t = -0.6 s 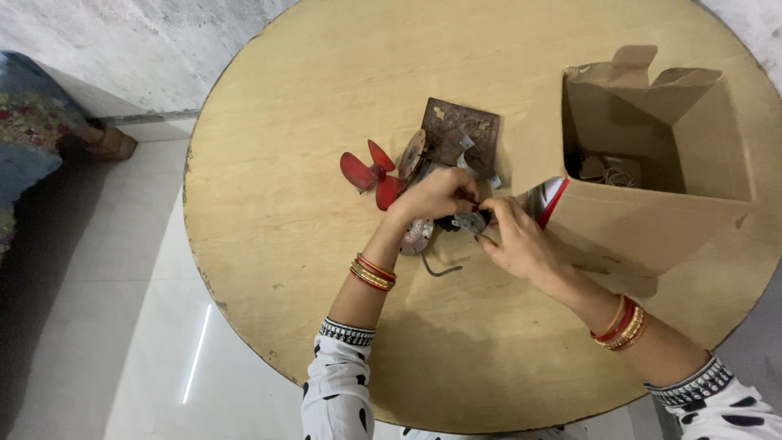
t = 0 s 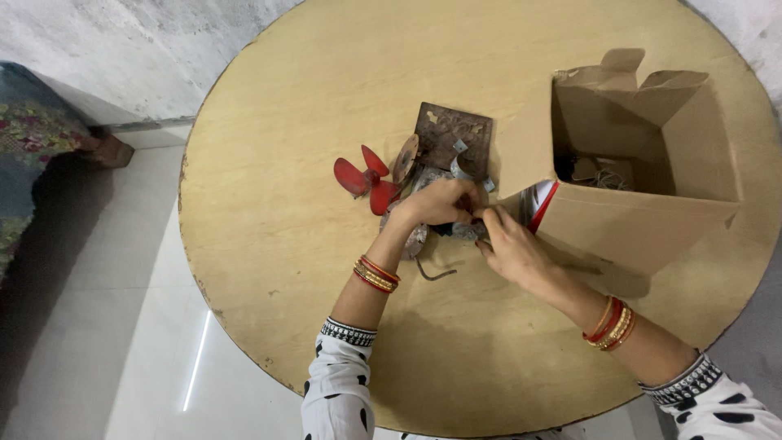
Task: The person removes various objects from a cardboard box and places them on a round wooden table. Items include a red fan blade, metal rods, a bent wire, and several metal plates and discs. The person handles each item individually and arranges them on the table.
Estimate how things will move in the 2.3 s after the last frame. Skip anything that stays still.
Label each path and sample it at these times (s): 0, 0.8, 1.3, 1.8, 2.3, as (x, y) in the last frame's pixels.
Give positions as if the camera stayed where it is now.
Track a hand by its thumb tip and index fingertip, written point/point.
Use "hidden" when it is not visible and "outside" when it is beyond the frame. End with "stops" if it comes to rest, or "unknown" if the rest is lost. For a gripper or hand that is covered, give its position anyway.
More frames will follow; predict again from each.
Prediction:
left hand: (471, 222)/(477, 203) (512, 162)/(531, 136) (580, 151)/(597, 132) (548, 195)/(553, 192) (550, 196)/(553, 195)
right hand: (480, 244)/(483, 215) (564, 196)/(556, 165) (602, 143)/(605, 122) (591, 204)/(590, 202) (593, 203)/(591, 203)

